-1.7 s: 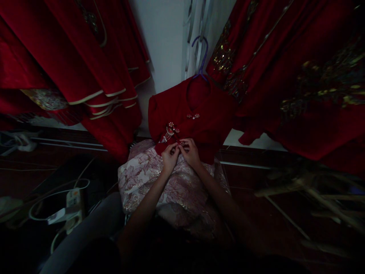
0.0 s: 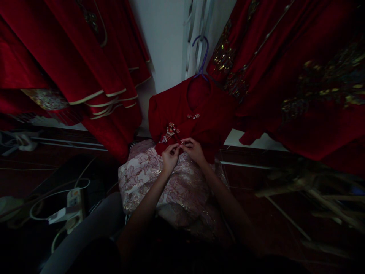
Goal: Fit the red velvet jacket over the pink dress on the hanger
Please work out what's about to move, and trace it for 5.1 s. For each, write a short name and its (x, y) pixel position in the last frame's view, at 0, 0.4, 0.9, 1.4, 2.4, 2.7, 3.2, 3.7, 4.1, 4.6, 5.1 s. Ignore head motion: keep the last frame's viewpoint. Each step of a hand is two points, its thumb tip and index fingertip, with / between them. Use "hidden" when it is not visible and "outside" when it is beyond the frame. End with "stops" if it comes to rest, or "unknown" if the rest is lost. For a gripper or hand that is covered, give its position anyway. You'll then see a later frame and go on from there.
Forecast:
red velvet jacket: (191, 120) (192, 120) (192, 120) (192, 120) (192, 119) (192, 119) (192, 120) (194, 122) (197, 123) (199, 124) (196, 125)
left hand: (179, 147)/(179, 145) (181, 150)/(180, 146) (180, 149)/(179, 145) (182, 149)/(180, 146) (176, 132)/(178, 136) (175, 128)/(176, 128) (177, 129)/(176, 129) (193, 123)/(193, 120) (197, 118)/(197, 116) (197, 119)/(199, 116) (199, 116)/(200, 116)
right hand: (181, 145)/(182, 142) (182, 147)/(183, 142) (189, 138)/(190, 138) (185, 147)/(183, 142) (191, 149)/(192, 145) (192, 151)/(193, 147) (192, 151)/(193, 147) (197, 159)/(198, 155) (201, 162)/(203, 156) (201, 163)/(197, 156) (202, 117)/(201, 110)

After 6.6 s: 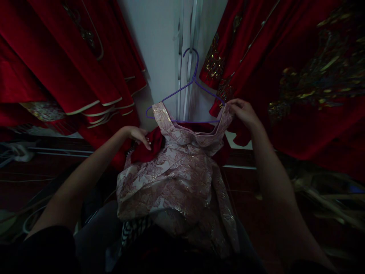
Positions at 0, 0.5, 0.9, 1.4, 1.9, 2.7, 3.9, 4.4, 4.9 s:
red velvet jacket: (149, 147) (154, 140) stops
left hand: (152, 146)/(156, 140) (164, 103)/(163, 106) (150, 114)/(148, 121) (186, 123)/(185, 123) (189, 137)/(188, 136) (194, 133)/(194, 134) (145, 118)/(146, 118) (144, 118)/(145, 116) (150, 109)/(150, 108)
right hand: (228, 106)/(226, 106) (225, 104)/(224, 104) (240, 112)/(238, 112) (227, 130)/(224, 129) (238, 128)/(235, 128) (226, 104)/(224, 104) (228, 96)/(226, 98) stops

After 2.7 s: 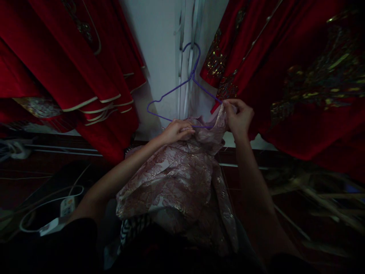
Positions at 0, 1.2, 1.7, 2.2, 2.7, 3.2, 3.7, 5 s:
red velvet jacket: (155, 139) (155, 139) (155, 139) (155, 139) (155, 139) (159, 134) (152, 130) (157, 118)
pink brocade dress: (178, 177) (176, 175) (176, 175) (175, 174) (176, 172) (176, 166) (176, 169) (177, 174)
left hand: (194, 132)/(195, 133) (145, 116)/(146, 116) (144, 116)/(144, 114) (149, 107)/(150, 106) (146, 104)/(152, 110) (161, 139)/(160, 139) (153, 116)/(152, 118) (173, 85)/(169, 91)
right hand: (228, 102)/(226, 103) (230, 94)/(228, 96) (231, 94)/(228, 94) (228, 95)/(227, 97) (226, 96)/(225, 99) (225, 97)/(223, 99) (224, 98)/(224, 100) (204, 105)/(208, 111)

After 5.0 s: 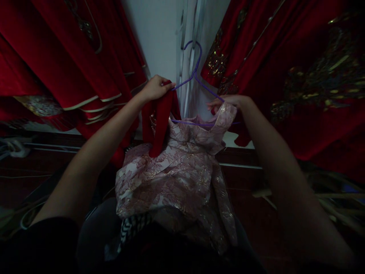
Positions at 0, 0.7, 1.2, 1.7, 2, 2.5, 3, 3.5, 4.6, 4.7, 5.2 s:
red velvet jacket: (160, 118) (157, 115) (155, 118) (165, 111) (166, 112) (169, 110) (179, 108) (181, 111) (184, 111) (185, 118) (184, 118)
left hand: (174, 85)/(170, 91) (171, 81)/(175, 88) (170, 82)/(174, 90) (167, 89)/(163, 96) (166, 89)/(164, 96) (167, 91)/(166, 97) (169, 95)/(163, 99) (170, 97)/(166, 100) (178, 112)/(174, 116) (182, 113)/(180, 119) (183, 128)/(181, 120)
right hand: (205, 105)/(209, 111) (190, 116)/(182, 116) (186, 111)/(183, 120) (208, 97)/(205, 95) (208, 95)/(205, 92) (201, 108)/(204, 99) (240, 97)/(234, 92) (234, 117)/(233, 111) (198, 117)/(197, 114) (191, 119)/(190, 116) (192, 123)/(187, 118)

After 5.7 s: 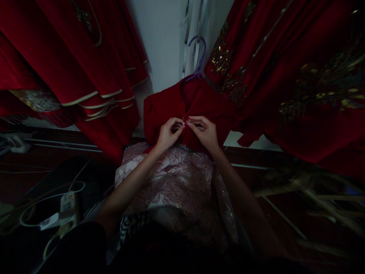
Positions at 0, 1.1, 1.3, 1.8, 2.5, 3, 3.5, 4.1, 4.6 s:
left hand: (185, 127)/(184, 125) (188, 125)/(189, 126) (190, 126)/(192, 125) (185, 132)/(191, 125) (171, 119)/(181, 124) (184, 136)/(180, 134) (177, 134)/(178, 135) (166, 132)/(163, 129) (169, 134)/(169, 126)
right hand: (190, 124)/(189, 118) (191, 124)/(191, 114) (192, 124)/(192, 113) (200, 139)/(201, 128) (192, 131)/(190, 120) (191, 133)/(191, 130) (179, 139)/(184, 135) (176, 138)/(180, 133) (177, 135)/(177, 133)

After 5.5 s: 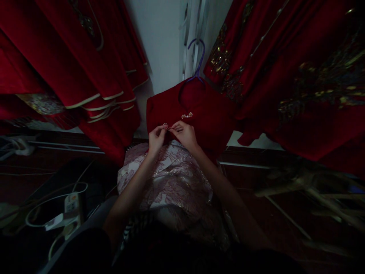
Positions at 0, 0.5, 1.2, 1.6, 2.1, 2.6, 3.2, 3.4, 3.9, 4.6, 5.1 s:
left hand: (166, 128)/(168, 127) (169, 129)/(168, 127) (169, 130)/(169, 128) (170, 131)/(170, 129) (168, 131)/(169, 128) (175, 143)/(170, 130) (164, 141)/(164, 137) (159, 139)/(160, 134) (178, 154)/(179, 149) (178, 154)/(175, 152) (174, 152)/(174, 148)
right hand: (171, 130)/(172, 129) (172, 129)/(172, 129) (170, 129)/(172, 125) (171, 133)/(173, 128) (187, 146)/(186, 141) (184, 151)/(185, 149) (192, 146)/(193, 145) (194, 143)/(197, 142) (193, 149)/(194, 146) (181, 152)/(181, 151) (178, 148)/(177, 147)

